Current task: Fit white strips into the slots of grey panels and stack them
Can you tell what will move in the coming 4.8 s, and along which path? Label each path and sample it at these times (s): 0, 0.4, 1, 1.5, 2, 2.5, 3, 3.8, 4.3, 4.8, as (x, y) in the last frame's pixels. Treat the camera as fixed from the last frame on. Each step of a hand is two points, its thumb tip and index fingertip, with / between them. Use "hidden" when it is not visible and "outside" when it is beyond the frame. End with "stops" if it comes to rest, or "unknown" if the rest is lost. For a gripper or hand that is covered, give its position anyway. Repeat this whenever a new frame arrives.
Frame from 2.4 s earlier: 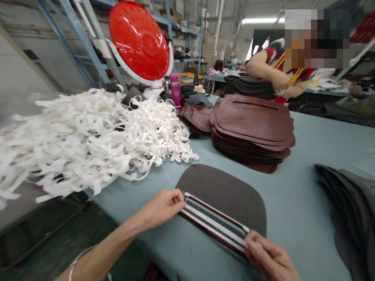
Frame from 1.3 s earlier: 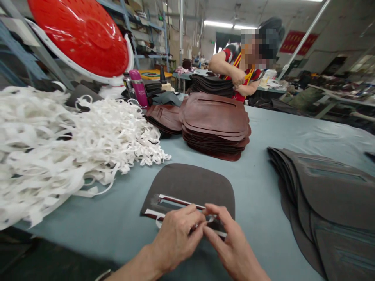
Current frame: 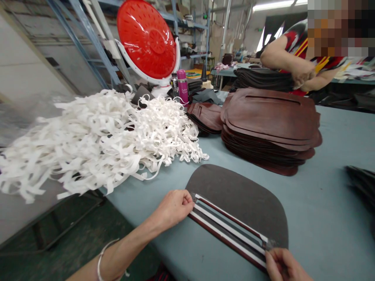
grey slotted panel: (237, 211) (237, 211) (237, 211) (237, 211) (247, 205) (241, 200) (242, 205) stops
white strip: (227, 237) (228, 238) (226, 237) (225, 236) (223, 220) (223, 220) (239, 242) (252, 257) (229, 230) (246, 238)
left hand: (191, 203)/(191, 207) (191, 203)/(191, 206) (182, 222)/(206, 214) (195, 231)/(217, 220) (211, 213)/(218, 201) (204, 207)/(208, 194) (202, 207)/(209, 190) (205, 206)/(213, 195) (206, 207)/(212, 195) (202, 206)/(207, 198)

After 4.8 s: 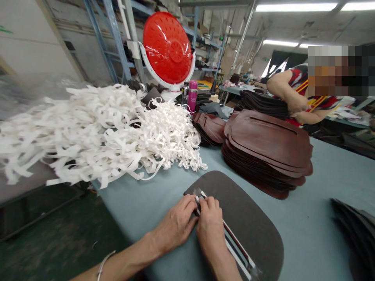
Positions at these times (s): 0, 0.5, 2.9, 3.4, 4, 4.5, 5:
white strip: (234, 256) (216, 237) hidden hidden hidden hidden hidden
right hand: (205, 210)/(198, 203) outside/(233, 260) outside unknown

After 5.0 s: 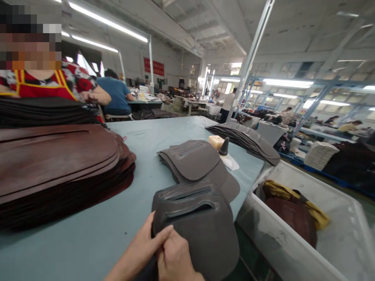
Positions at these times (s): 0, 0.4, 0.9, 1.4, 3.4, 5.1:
grey slotted panel: (199, 236) (190, 240) (150, 279) outside outside hidden
grey slotted panel: (189, 192) (186, 199) (198, 198) (196, 184) stops
left hand: (168, 223)/(165, 210) (167, 234)/(173, 224) unknown
right hand: (157, 246)/(155, 245) (217, 193)/(221, 189) (223, 176)/(224, 177) (175, 209)/(179, 204) (121, 274)/(127, 254) unknown

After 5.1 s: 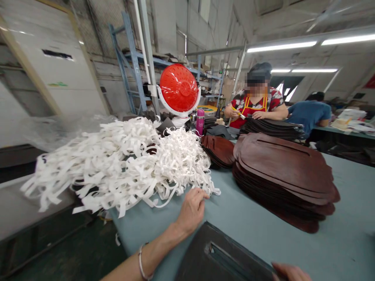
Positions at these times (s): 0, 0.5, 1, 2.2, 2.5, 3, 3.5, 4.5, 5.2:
white strip: hidden (220, 188) (234, 201) (245, 209) (289, 239) outside outside outside outside
left hand: (202, 201)/(210, 199) (205, 200)/(212, 191) (205, 200)/(209, 196) (205, 189)/(206, 181) (203, 193)/(209, 183) (239, 268)/outside (213, 258)/(208, 264) (208, 255)/(208, 260) (197, 278)/(227, 272)

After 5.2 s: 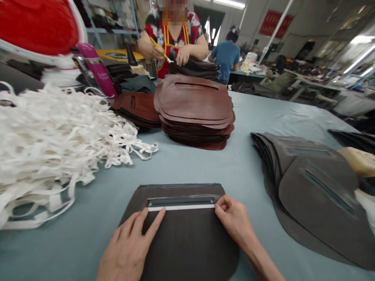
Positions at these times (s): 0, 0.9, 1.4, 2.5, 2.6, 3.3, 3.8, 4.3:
grey slotted panel: (179, 232) (172, 224) (167, 221) stops
white strip: (182, 208) (173, 196) (175, 196) (192, 199) (192, 201) (181, 193) (180, 194) (189, 202)
left hand: (133, 236)/(161, 212) (150, 208)/(172, 193) (147, 205)/(161, 188) (147, 194)/(151, 182) (150, 196)/(159, 181) (152, 195)/(163, 183) (153, 195)/(164, 184) (173, 199)/(182, 191)
right hand: (220, 207)/(219, 212) (199, 214)/(185, 201) (193, 205)/(182, 205) (161, 185)/(154, 182) (160, 187)/(155, 183) (194, 206)/(190, 202) (192, 210)/(187, 201) (207, 230)/(201, 218)

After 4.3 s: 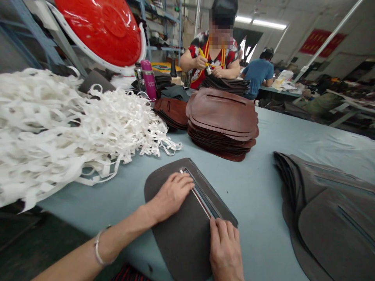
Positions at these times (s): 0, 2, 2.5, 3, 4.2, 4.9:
white strip: (200, 202) (198, 201) (190, 188) stops
white strip: hidden hidden hidden hidden (139, 174) (165, 194)
left hand: (188, 193)/(196, 189) (185, 204)/(198, 195) (190, 215)/(193, 204) (76, 178)/(75, 167) (78, 174)/(82, 162) (96, 161)/(105, 147)
right hand: (215, 230)/(210, 218) (205, 221)/(198, 214) unknown

